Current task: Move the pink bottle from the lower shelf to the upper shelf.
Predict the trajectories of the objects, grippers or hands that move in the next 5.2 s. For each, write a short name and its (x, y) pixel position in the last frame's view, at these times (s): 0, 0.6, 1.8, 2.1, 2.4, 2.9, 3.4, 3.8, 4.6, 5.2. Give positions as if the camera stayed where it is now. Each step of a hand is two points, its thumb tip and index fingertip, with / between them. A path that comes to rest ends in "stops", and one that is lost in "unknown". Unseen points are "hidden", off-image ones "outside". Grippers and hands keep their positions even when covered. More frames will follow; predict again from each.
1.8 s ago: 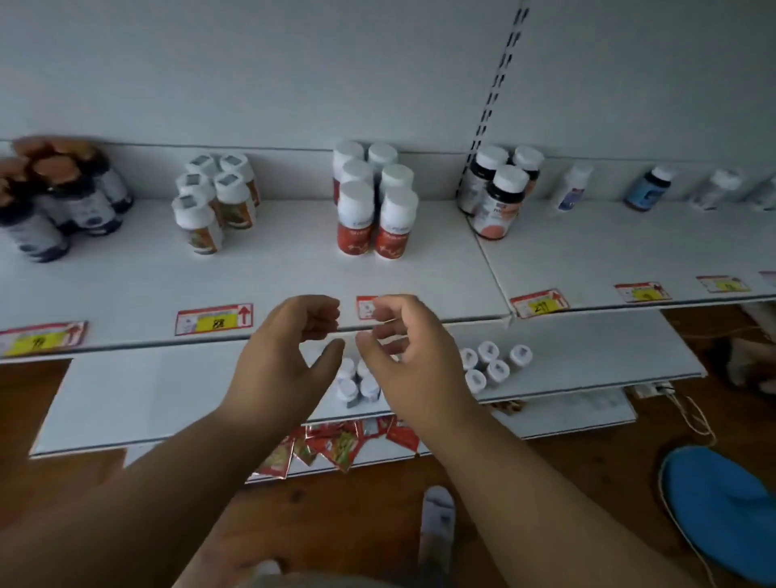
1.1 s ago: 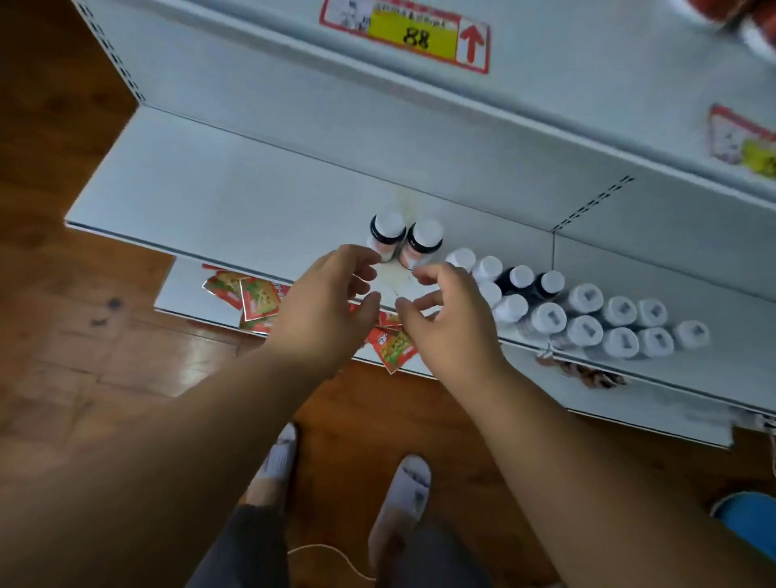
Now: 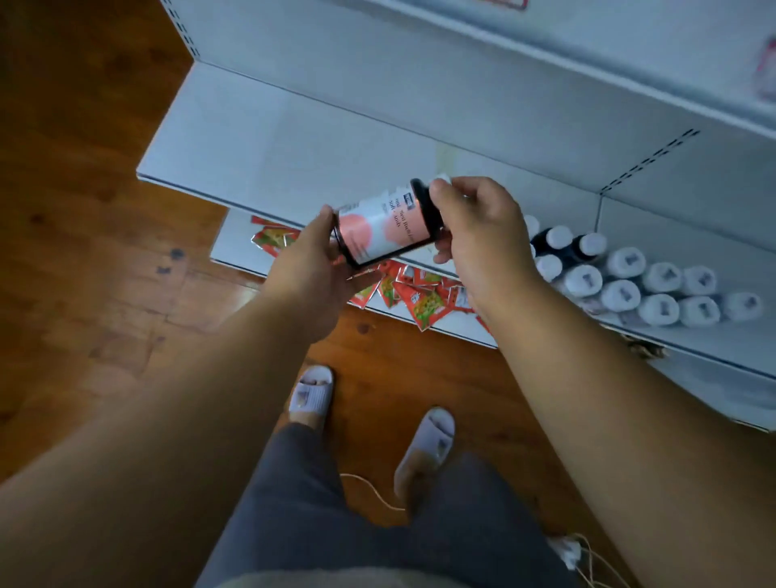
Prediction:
dark bottle with pink label and white cap: (388, 224) outside outside outside outside outside outside outside outside outside
right hand: (435, 179)/(439, 188) outside outside outside outside outside outside outside outside (704, 324)/(757, 281)

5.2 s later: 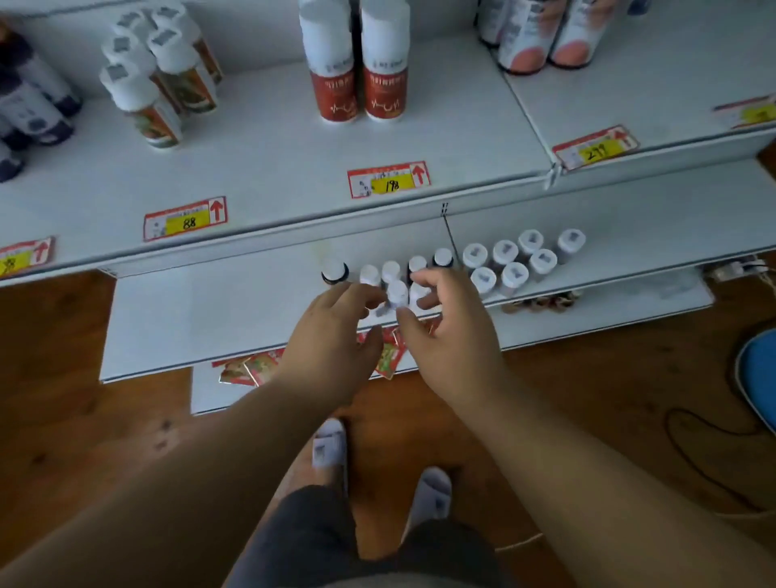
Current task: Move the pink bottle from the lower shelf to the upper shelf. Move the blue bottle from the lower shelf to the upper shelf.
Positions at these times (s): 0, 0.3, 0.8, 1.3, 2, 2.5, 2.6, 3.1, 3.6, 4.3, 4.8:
dark bottle with pink label and white cap: (335, 274) (335, 274) (338, 283) (337, 293) (408, 334) (511, 129) (527, 84) (582, 35) (557, 33) (547, 49) (547, 49)
left hand: (375, 333)/(380, 299) (352, 340)/(355, 319) (323, 291)/(339, 275) (328, 289)/(341, 270) (394, 264)/(398, 240) (499, 36)/outside outside (586, 13)/outside (567, 30)/outside (438, 190)/(443, 129) (361, 319)/(356, 286)
right hand: (400, 309)/(411, 275) (374, 334)/(380, 308) (356, 324)/(360, 308) (349, 315)/(352, 299) (444, 344)/(435, 330) (510, 176)/(543, 139) (519, 139)/(560, 98) (571, 72)/(602, 38) (563, 57)/(568, 42) (474, 135)/(493, 76) (381, 294)/(378, 267)

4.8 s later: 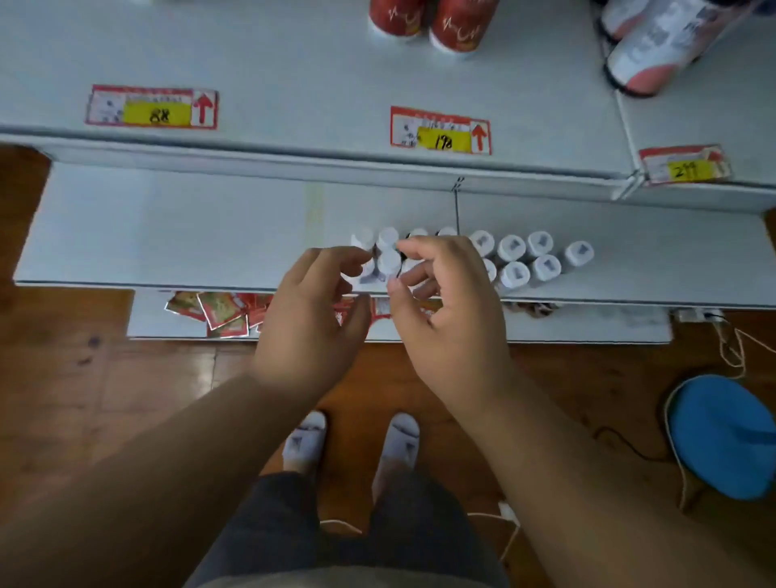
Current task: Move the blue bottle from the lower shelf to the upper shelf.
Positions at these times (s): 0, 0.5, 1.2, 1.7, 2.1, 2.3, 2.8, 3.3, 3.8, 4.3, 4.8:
small white bottle with blue label: (360, 269) (360, 269) (329, 286) (362, 313) outside outside outside outside outside outside outside
left hand: (362, 297)/(365, 257) (344, 307)/(340, 284) (306, 295)/(311, 281) (317, 381)/(336, 308) outside outside outside outside outside outside outside
right hand: (398, 278)/(402, 243) (367, 285)/(370, 262) (341, 260)/(355, 267) (422, 241)/(407, 275) outside unknown

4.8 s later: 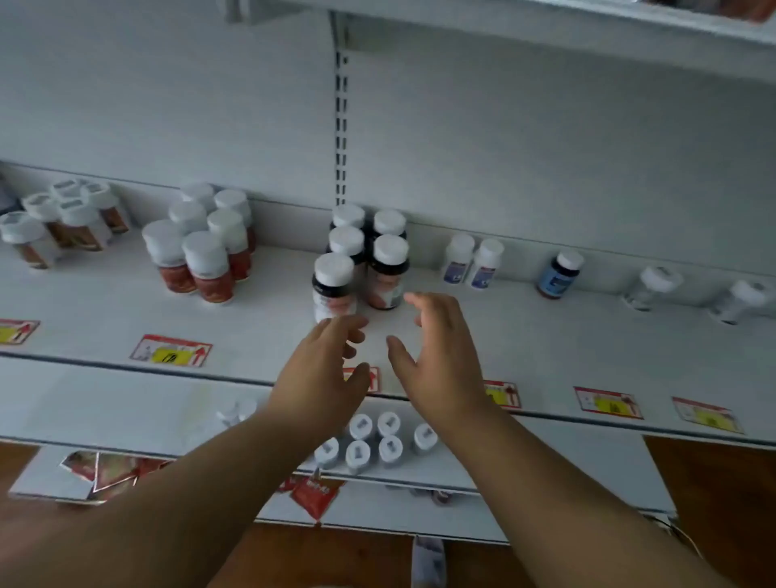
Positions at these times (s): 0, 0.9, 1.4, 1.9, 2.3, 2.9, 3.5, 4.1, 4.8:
small white bottle with blue label: hidden (214, 446) (221, 439) (91, 496) (222, 360) (491, 306) (458, 275) stops
left hand: (366, 364)/(368, 317) (201, 487)/(194, 463) (197, 459)/(195, 447) (65, 492)/(120, 476) (177, 363)/(241, 369) (481, 318)/(478, 304) (448, 283)/(452, 274) (460, 306)/(458, 278) (131, 443)/(132, 408)
right hand: (391, 340)/(406, 297) (222, 461)/(220, 437) (228, 437)/(224, 421) (95, 482)/(95, 450) (234, 304)/(242, 311) (492, 295)/(492, 269) (451, 286)/(457, 260) (461, 290)/(476, 272) (160, 436)/(166, 401)

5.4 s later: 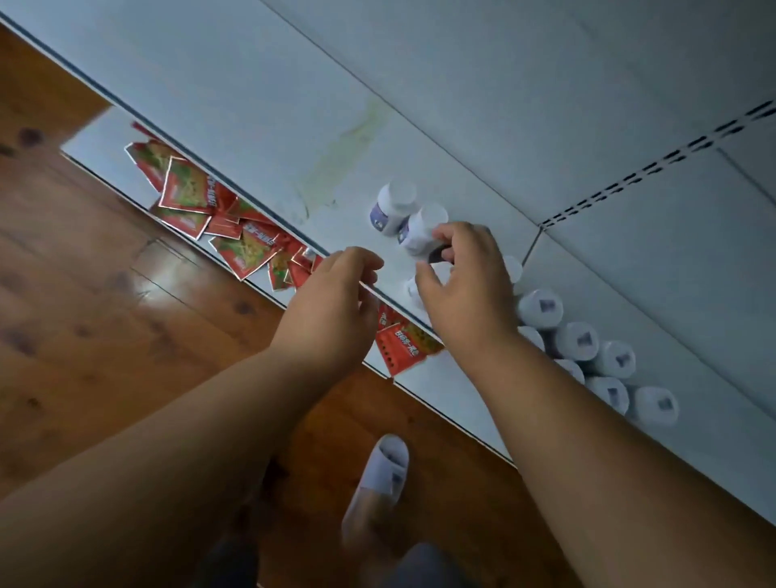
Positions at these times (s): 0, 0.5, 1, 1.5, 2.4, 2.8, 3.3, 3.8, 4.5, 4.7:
small white bottle with blue label: (392, 206) (384, 203) (105, 177) hidden hidden outside outside outside stops
left hand: (370, 291)/(380, 259) (355, 222)/(348, 201) outside/(4, 154) unknown
right hand: (418, 262)/(430, 236) (390, 192)/(399, 162) (288, 160)/(298, 106) unknown

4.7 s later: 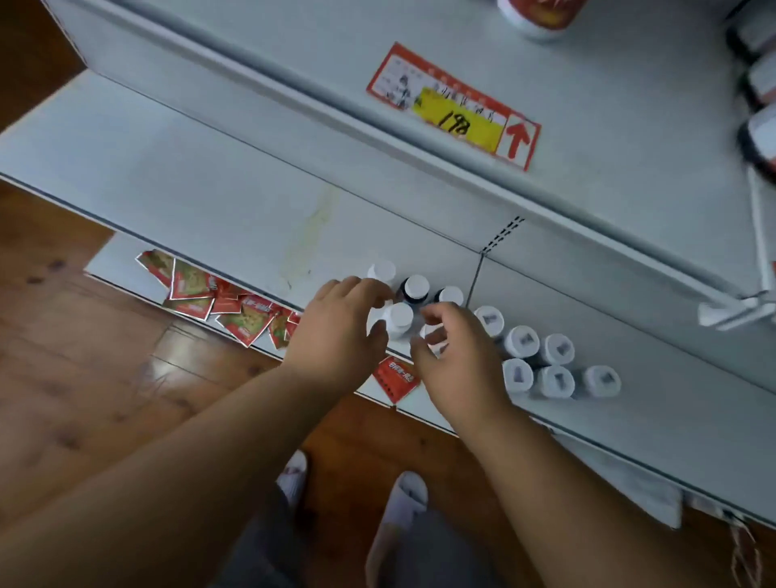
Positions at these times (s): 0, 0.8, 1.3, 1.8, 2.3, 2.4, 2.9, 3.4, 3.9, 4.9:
small white bottle with blue label: (381, 274) (342, 289) (60, 475) hidden outside outside outside outside outside hidden
left hand: (378, 325)/(387, 295) (304, 291)/(312, 292) unknown
right hand: (412, 337)/(418, 311) (363, 276)/(363, 264) (286, 349)/(290, 297) unknown

